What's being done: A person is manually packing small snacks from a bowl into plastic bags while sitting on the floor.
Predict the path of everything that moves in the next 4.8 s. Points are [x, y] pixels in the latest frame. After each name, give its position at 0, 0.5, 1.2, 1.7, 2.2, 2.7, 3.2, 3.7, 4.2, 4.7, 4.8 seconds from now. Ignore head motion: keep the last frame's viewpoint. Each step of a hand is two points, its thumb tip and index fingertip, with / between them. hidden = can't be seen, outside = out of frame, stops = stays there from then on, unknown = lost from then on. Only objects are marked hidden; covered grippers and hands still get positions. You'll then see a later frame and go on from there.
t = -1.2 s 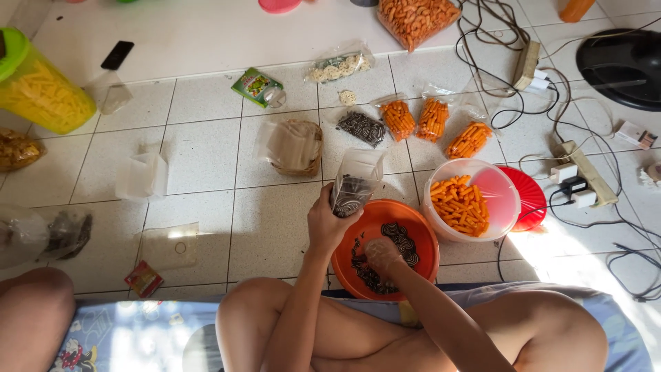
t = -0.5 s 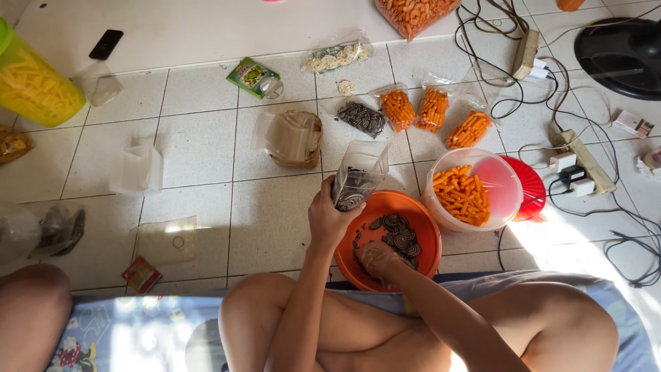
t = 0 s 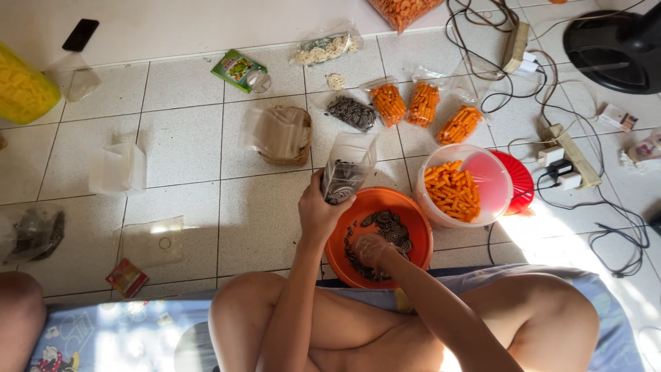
clear plastic bag of dark swirl snacks: [346, 172] [342, 197] [374, 190] [341, 164] [357, 165] [354, 172] [353, 181] [359, 181] [372, 188] [350, 176] [352, 174]
left hand: [356, 197]/[326, 170] [358, 226]/[330, 194] [372, 214]/[356, 184] [349, 188]/[321, 168] [363, 194]/[337, 169] [362, 202]/[337, 175] [361, 212]/[333, 183] [369, 202]/[343, 176] [373, 214]/[355, 181] [360, 205]/[332, 180] [359, 203]/[331, 179]
right hand: [360, 253]/[370, 258] [409, 204]/[407, 214] [406, 169]/[399, 165] [380, 260]/[365, 239] [368, 247]/[370, 246] [368, 246]/[371, 248] [384, 236]/[383, 235] [382, 205]/[382, 200] [404, 180]/[405, 179] [394, 200]/[400, 206] [381, 218]/[391, 226]

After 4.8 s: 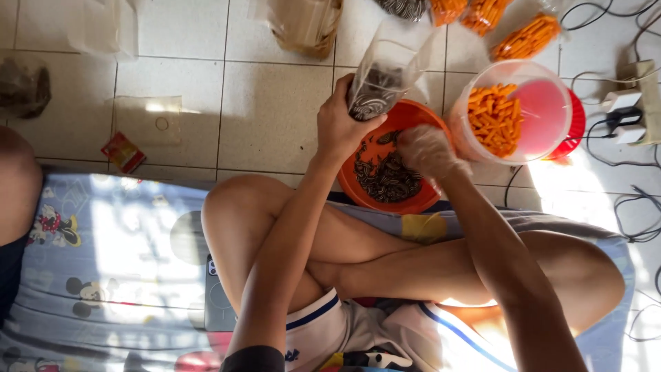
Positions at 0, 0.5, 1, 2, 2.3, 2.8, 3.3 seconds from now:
clear plastic bag of dark swirl snacks: [385, 76] [397, 65] [394, 72] [411, 98] [369, 61] [375, 65] [383, 68]
left hand: [386, 117]/[358, 79] [389, 100]/[362, 65] [387, 108]/[360, 70] [404, 143]/[395, 98] [378, 103]/[348, 69] [380, 103]/[349, 67] [384, 111]/[357, 69]
right hand: [402, 140]/[412, 151] [366, 168]/[370, 174] [379, 161]/[375, 159] [516, 36]/[514, 60] [422, 104]/[435, 110] [366, 165]/[367, 170] [395, 162]/[395, 166]

